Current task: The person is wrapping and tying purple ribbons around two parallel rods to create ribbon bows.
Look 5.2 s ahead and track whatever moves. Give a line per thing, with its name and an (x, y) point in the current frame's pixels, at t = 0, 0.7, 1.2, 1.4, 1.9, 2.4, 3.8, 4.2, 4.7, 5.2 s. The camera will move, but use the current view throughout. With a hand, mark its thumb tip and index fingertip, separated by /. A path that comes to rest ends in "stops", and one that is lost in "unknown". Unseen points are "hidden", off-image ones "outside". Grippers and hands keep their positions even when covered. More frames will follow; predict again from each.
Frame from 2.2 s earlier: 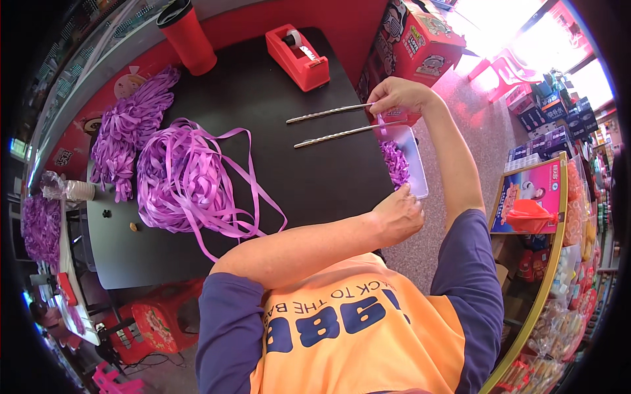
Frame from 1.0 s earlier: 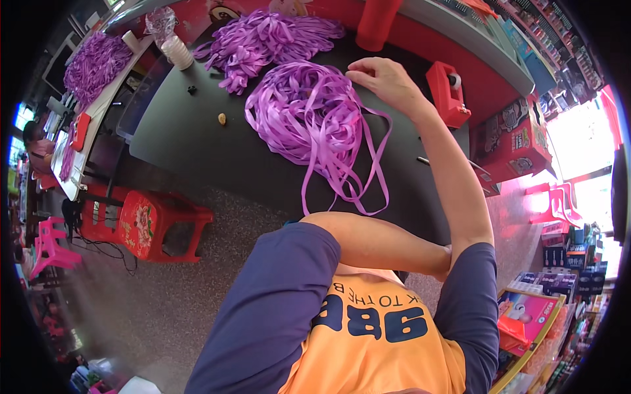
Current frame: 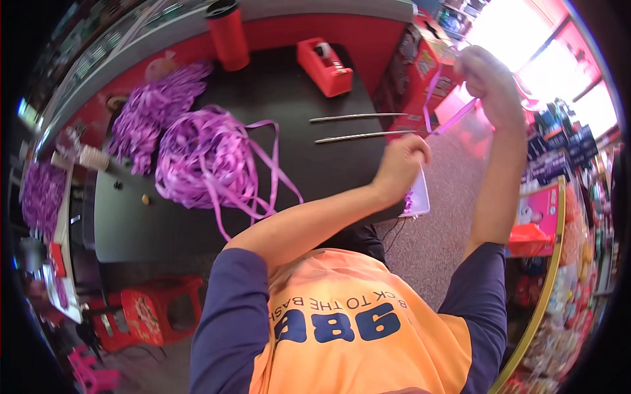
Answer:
purple ribbon strip: (441, 108) (436, 114) (419, 130) (418, 129) (399, 109) (432, 107) (382, 128) (383, 134) (376, 144) (379, 154)
left hand: (420, 159)/(427, 164) (428, 127)/(424, 119) (415, 99)/(427, 107) (409, 93)/(421, 99) (395, 75)/(400, 81) (435, 76)/(443, 86) (382, 112)/(378, 110) stops
right hand: (469, 56)/(459, 57) (444, 92)/(432, 83) (435, 129)/(423, 126) (422, 141)/(410, 140) (417, 124)/(411, 119) (445, 135)/(443, 126) (391, 125)/(387, 120) (379, 125)/(374, 123) (376, 171)/(375, 171) (381, 183)/(376, 183)

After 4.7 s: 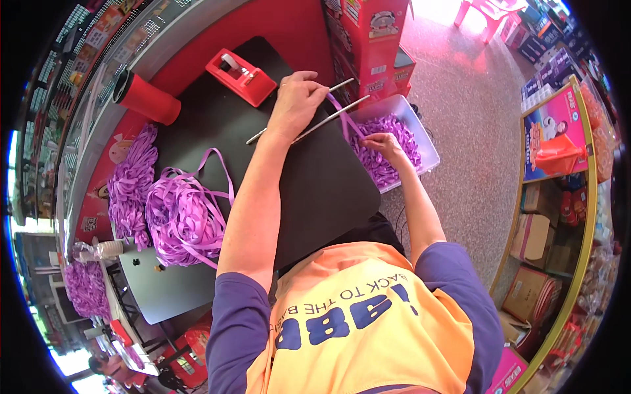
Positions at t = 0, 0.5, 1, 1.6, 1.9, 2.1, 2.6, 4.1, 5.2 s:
purple ribbon strip: (346, 119) (354, 128) (348, 137) (364, 148) (388, 159) (395, 151) (307, 46) (337, 85) (355, 115)
left hand: (325, 90)/(323, 89) (323, 89)/(320, 89) (323, 89)/(320, 89) (326, 89)/(324, 88) (327, 87)/(325, 86) (329, 87)/(327, 87) (327, 91)/(328, 91) (332, 99)/(330, 94) (343, 93)/(345, 104)
right hand: (364, 143)/(364, 141) (373, 154)/(369, 155) (366, 170)/(369, 163) (399, 211)/(397, 205) (453, 246)/(440, 231) (476, 224)/(443, 207) outside (354, 48)/(332, 67) (366, 89)/(360, 109)

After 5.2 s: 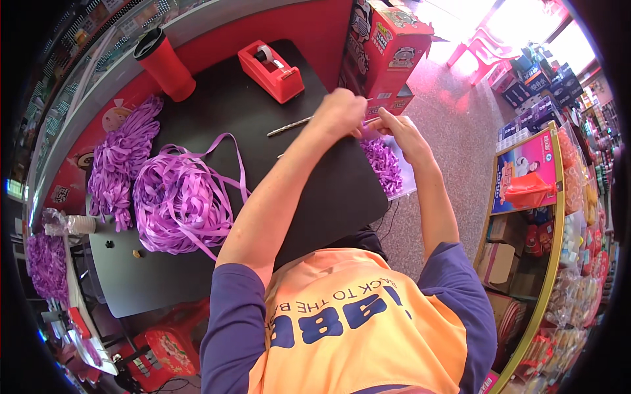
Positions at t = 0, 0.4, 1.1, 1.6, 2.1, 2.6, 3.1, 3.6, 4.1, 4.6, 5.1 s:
purple ribbon strip: (368, 130) (364, 126) (358, 120) (355, 113) (355, 113) (346, 115) (351, 116) (371, 68) (416, 155) (372, 170) (373, 163)
left hand: (362, 109)/(359, 119) (379, 111)/(355, 107) (337, 105)/(357, 108) (308, 82)/(315, 70) (333, 97)/(334, 91) (337, 96)/(336, 89) (333, 96)/(333, 89) (346, 106)/(343, 102) (346, 105)/(345, 101) stops
right hand: (381, 109)/(369, 126) (383, 105)/(375, 125) (385, 114)/(371, 126) (404, 57)/(391, 55) (396, 110)/(388, 107) (346, 133)/(345, 121) (347, 87)/(344, 89) (370, 11)/(361, 14) (475, 195)/(473, 189) (404, 239)/(401, 225) (392, 229)/(391, 223)

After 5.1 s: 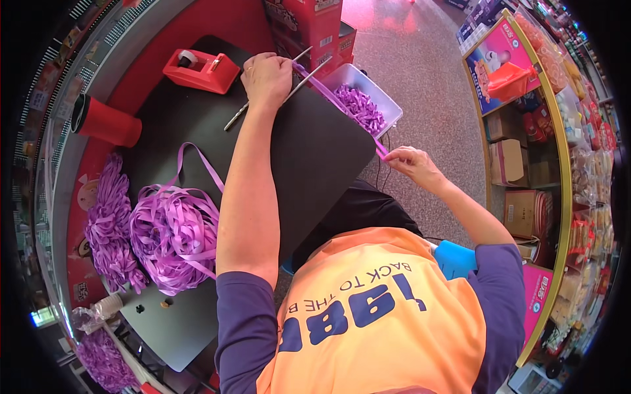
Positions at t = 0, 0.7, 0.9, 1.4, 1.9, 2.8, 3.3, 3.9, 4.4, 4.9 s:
purple ribbon strip: (340, 106) (342, 100) (335, 100) (337, 96) (339, 93) (341, 108) (357, 105) (373, 93) (370, 79) (270, 27)
right hand: (392, 165)/(388, 160) (387, 159)/(383, 152) (377, 143)/(376, 146) (370, 137)/(374, 136) (402, 128)/(395, 123) (397, 175)/(387, 172) (422, 180)/(413, 168) (457, 153)/(439, 143) (462, 118)/(431, 106) outside

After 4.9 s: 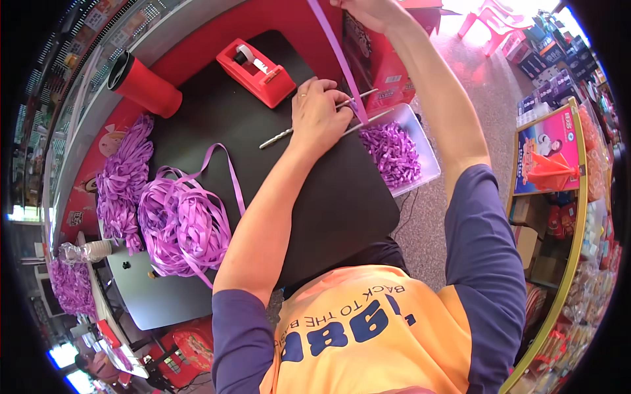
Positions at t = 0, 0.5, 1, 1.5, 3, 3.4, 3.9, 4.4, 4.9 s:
purple ribbon strip: (341, 61) (343, 99) (371, 142) (369, 120) (356, 108) (353, 103) (360, 114) stops
left hand: (345, 108)/(344, 100) (341, 110)/(341, 102) (345, 109)/(346, 101) (345, 108)/(344, 101) (377, 107)/(378, 109) (359, 102)/(357, 98) (350, 112)/(345, 98) (346, 111)/(349, 98) (347, 101)/(356, 92)
right hand: outside (318, 51)/(310, 64) (401, 176)/(391, 184) (446, 113)/(405, 125) (392, 101)/(371, 121) (393, 101)/(368, 122) (418, 111)/(390, 116) (377, 129)/(379, 119) (375, 135)/(374, 130)

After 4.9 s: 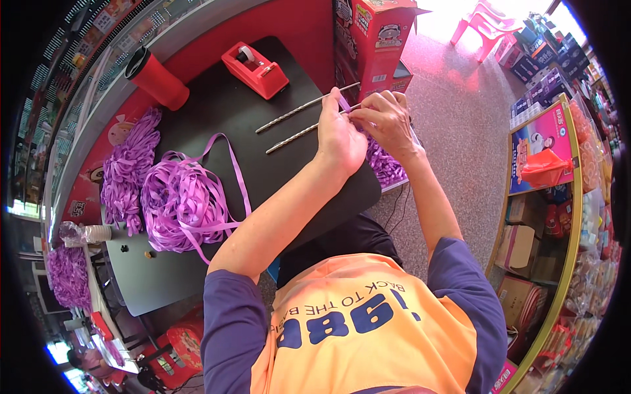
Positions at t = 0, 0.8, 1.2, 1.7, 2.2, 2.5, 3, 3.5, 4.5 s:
piece of clear tape: hidden hidden (263, 58) (262, 45) (273, 61) (276, 63) (351, 96) (362, 105) (370, 102)
left hand: (331, 90)/(341, 86) (335, 104)/(337, 96) (353, 111)/(345, 96) (360, 113)/(352, 97) (358, 111)/(354, 97) (359, 109)/(354, 95) (357, 112)/(355, 96) (368, 105)/(367, 107) (370, 105)/(373, 105)
right hand: (358, 122)/(357, 116) (320, 58)/(315, 55) (265, 55)/(274, 61) (267, 42)/(273, 46) (284, 62)/(289, 68) (285, 66)/(292, 71) (348, 58)/(356, 90) (364, 76)/(370, 105) (381, 98)/(377, 97)

